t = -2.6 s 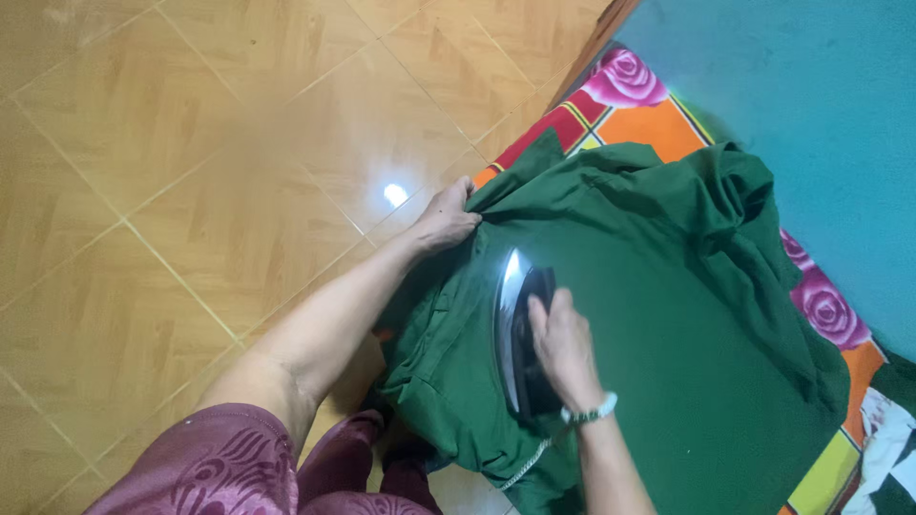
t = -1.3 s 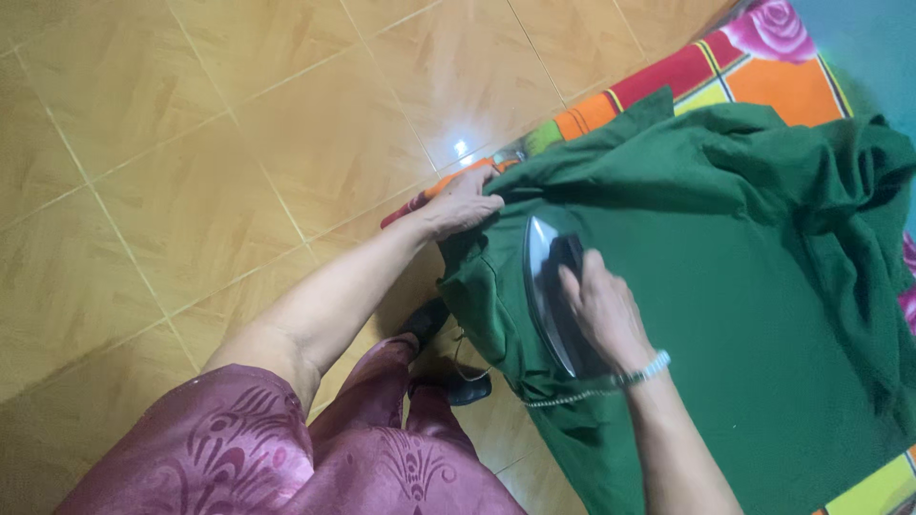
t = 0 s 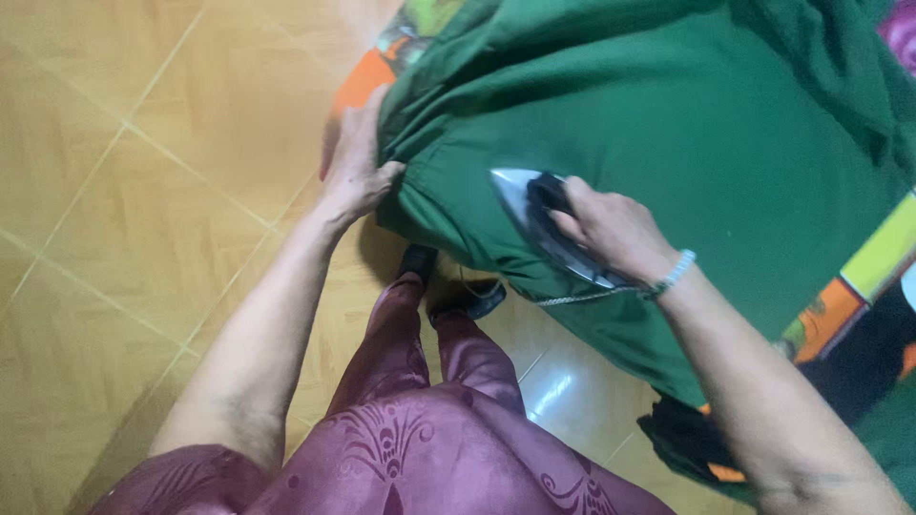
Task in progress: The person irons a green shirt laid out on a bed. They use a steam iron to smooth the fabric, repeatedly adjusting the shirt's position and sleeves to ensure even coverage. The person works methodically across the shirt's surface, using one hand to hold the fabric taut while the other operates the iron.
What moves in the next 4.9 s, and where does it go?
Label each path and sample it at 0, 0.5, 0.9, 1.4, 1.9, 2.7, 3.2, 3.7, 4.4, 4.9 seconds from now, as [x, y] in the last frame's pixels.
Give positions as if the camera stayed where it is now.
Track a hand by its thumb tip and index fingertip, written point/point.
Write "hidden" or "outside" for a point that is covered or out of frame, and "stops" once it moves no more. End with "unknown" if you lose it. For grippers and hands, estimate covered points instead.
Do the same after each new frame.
black and silver iron: [551, 229] [675, 334] [626, 273] [628, 292] [632, 311] [612, 299] [552, 262] [500, 247] [451, 207] [479, 227]
green shirt: [658, 143] [641, 165] [636, 147] [645, 149] [641, 160] [644, 165] [644, 154] [645, 155] [618, 155] [628, 153]
left hand: [401, 169]/[381, 82] [540, 323]/[573, 303] [542, 325]/[562, 315] [485, 295]/[510, 278] [462, 289]/[479, 276] [410, 112]/[397, 104] [400, 110]/[392, 107] [404, 118]/[397, 110] [407, 132]/[382, 92] [379, 101]/[365, 92]
right hand: [556, 213]/[574, 197] [692, 329]/[709, 325] [637, 263]/[655, 253] [635, 288]/[648, 281] [637, 308]/[652, 299] [618, 296]/[636, 287] [557, 259]/[570, 241] [505, 238]/[520, 223] [449, 190]/[469, 177] [477, 209]/[495, 192]

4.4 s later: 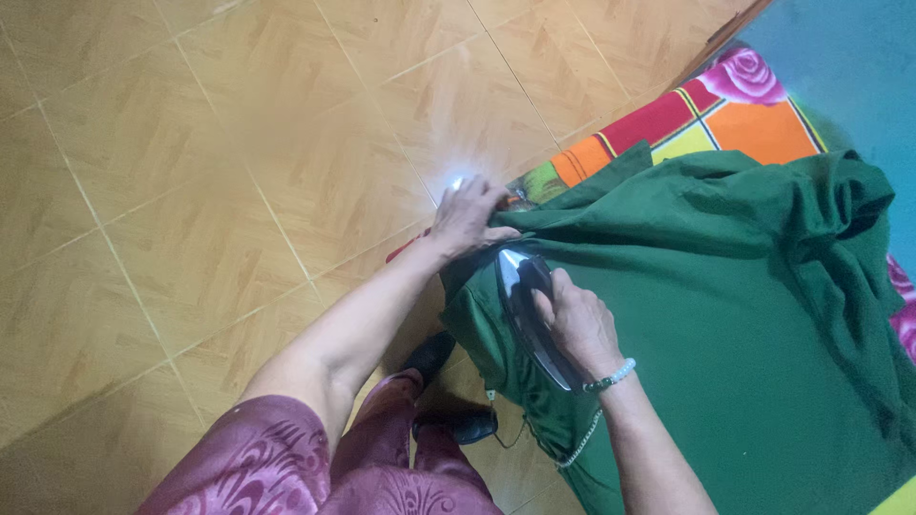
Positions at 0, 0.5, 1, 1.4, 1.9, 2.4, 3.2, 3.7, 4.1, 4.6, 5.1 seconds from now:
black and silver iron: [534, 312] [551, 337] [561, 351] [534, 305] [563, 337] [605, 391] outside outside outside outside outside
green shirt: [687, 322] [694, 324] [695, 325] [702, 331] [695, 337] [716, 349] [648, 327] [699, 348] [688, 341] [679, 347] [673, 325]
left hand: [513, 238]/[505, 202] [498, 207]/[490, 197] [525, 218]/[516, 188] [562, 216]/[551, 195] [562, 199]/[560, 187] [581, 218]/[607, 185] [716, 298]/[720, 294] [560, 499]/[587, 481] [551, 459]/[567, 464] [624, 477]/[671, 426] [663, 482]/[711, 449]
right hand: [539, 297]/[557, 293] [556, 321]/[574, 313] [567, 334]/[584, 328] [540, 283]/[561, 285] [573, 315]/[593, 321] [616, 384]/[635, 387] outside outside outside outside [785, 514]/outside

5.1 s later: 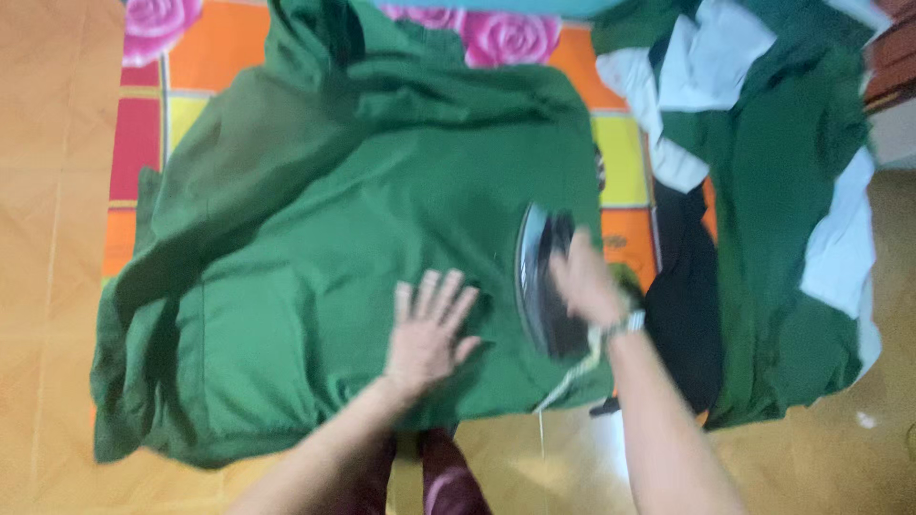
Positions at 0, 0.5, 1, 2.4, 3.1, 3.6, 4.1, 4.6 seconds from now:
black and silver iron: [551, 280] [549, 259] [567, 317] [506, 217] [494, 229] [490, 274] [468, 247] [435, 207]
green shirt: [365, 243] [365, 243] [365, 243] [365, 243] [361, 276] [375, 261] stops
left hand: [477, 340]/[470, 285] [455, 299]/[432, 245] [456, 254]/[430, 211] [437, 263]/[413, 220] [402, 260]/[377, 219] [390, 117]/[385, 107] [371, 126]/[375, 83] [358, 224]/[332, 174]
right hand: [555, 253]/[576, 249] [556, 221]/[574, 218] [575, 288]/[592, 285] [505, 193]/[525, 186] [497, 200]/[514, 197] [493, 251]/[503, 251] [470, 223]/[490, 222] [437, 183]/[459, 179]

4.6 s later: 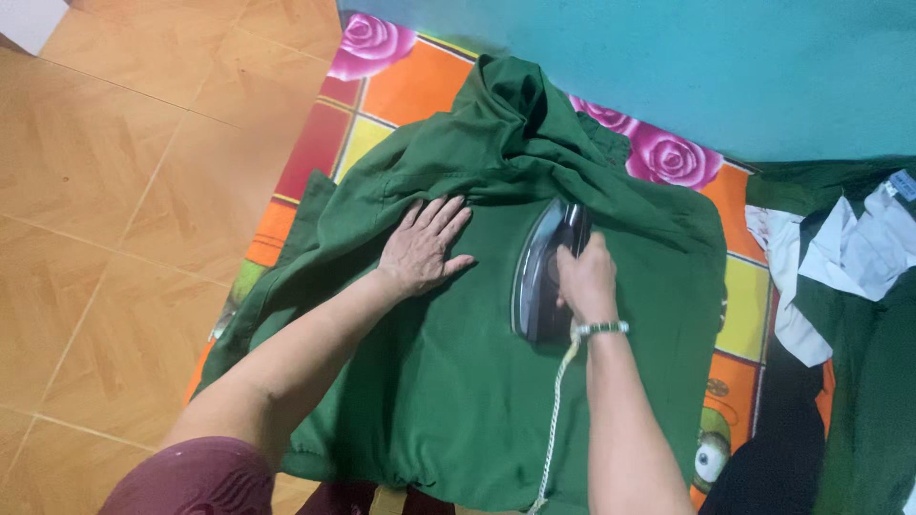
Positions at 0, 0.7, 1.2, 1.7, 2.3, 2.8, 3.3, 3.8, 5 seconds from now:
black and silver iron: [548, 270] [497, 289] [462, 337] [444, 310] [409, 281] [429, 340] [407, 357] [394, 309] [396, 390]
green shirt: [479, 293] [478, 319] [496, 318] [504, 308] [495, 299] [486, 303] [488, 310] stops
left hand: [472, 260]/[465, 210] [438, 237]/[442, 212] [408, 184]/[402, 173] [358, 204]/[338, 186] [346, 182]/[339, 171] [335, 271]/[323, 244] [313, 228]/[307, 235] [330, 239]/[319, 227] [308, 332]/[283, 313]
right hand: [560, 250]/[579, 253] [503, 263]/[522, 264] [466, 315]/[481, 314] [443, 283]/[467, 280] [406, 255]/[429, 245] [424, 317]/[446, 305] [406, 335]/[423, 321] [388, 284]/[409, 271] [394, 372]/[415, 357]

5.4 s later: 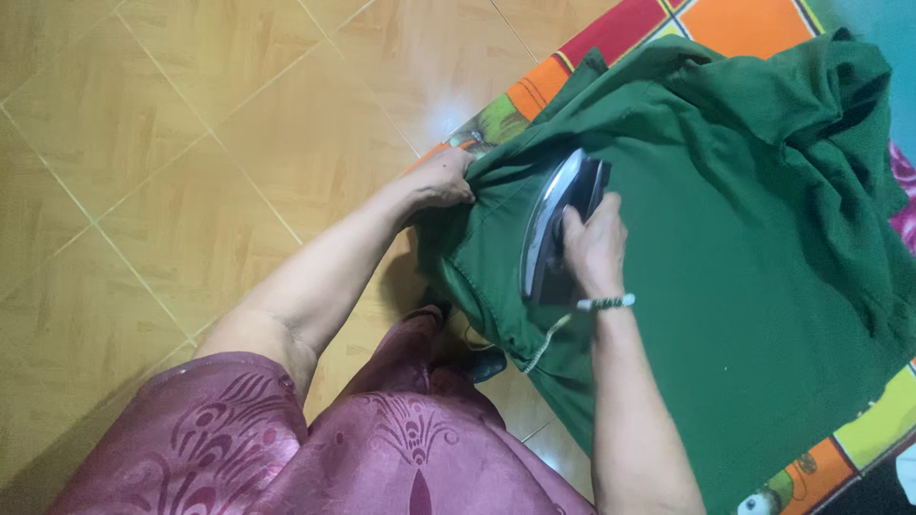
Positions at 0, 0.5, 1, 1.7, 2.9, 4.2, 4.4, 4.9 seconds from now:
black and silver iron: [563, 229] [538, 227] [628, 299] [615, 320] [673, 451] [715, 322] [696, 356] [750, 325]
green shirt: [680, 257] [695, 263] [703, 269] [688, 269] [665, 244] [644, 255] [644, 255] [648, 236]
left hand: [471, 201]/[486, 180] [491, 196]/[476, 178] [521, 245]/[550, 211] [525, 359]/[539, 356] [610, 380]/[640, 342] [658, 330]/[678, 290] [663, 325]/[684, 289] [795, 190]/[834, 181]
right hand: [567, 207]/[594, 204] [541, 203]/[571, 192] [644, 298]/[659, 285] [621, 325]/[635, 306] [686, 450]/[698, 442] [742, 301]/[769, 314] [720, 350]/[736, 346] [782, 314]/[791, 320]

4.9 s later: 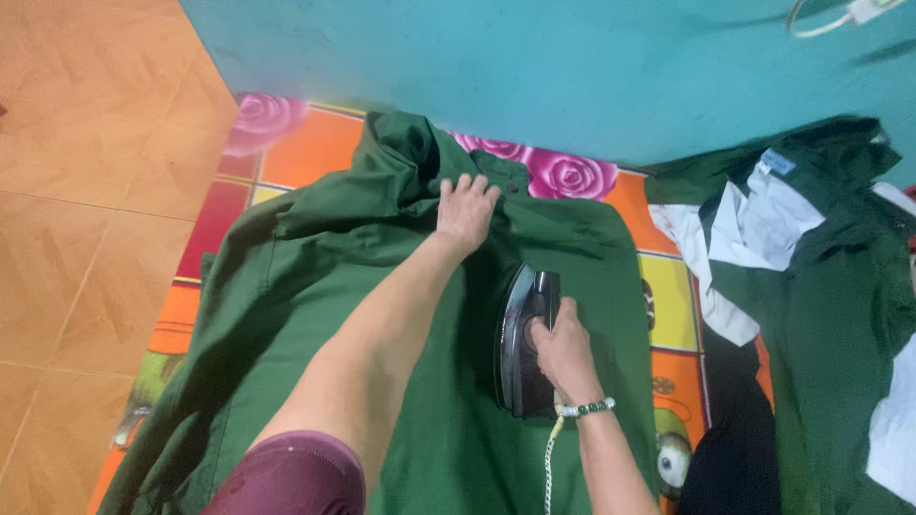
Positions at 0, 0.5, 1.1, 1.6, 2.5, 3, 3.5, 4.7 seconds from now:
black and silver iron: [530, 342] [519, 367] [489, 399] [471, 332] [493, 403] [533, 328] [575, 385] [627, 312]
green shirt: [408, 336] [425, 340] [426, 355] [426, 355] [426, 355] [426, 355] [440, 320] [434, 301]
left hand: [481, 212]/[496, 188] [476, 310]/[489, 274] [430, 320]/[415, 272] [424, 314]/[410, 269] [422, 305]/[415, 261] [423, 302]/[417, 259] [554, 243]/[558, 203] [601, 206]/[606, 200]
right hand: [538, 317]/[552, 310] [529, 342]/[543, 334] [498, 376]/[512, 364] [476, 311]/[497, 296] [503, 386]/[525, 376] [548, 310]/[570, 300] [590, 366]/[607, 361] [640, 296]/[663, 290]

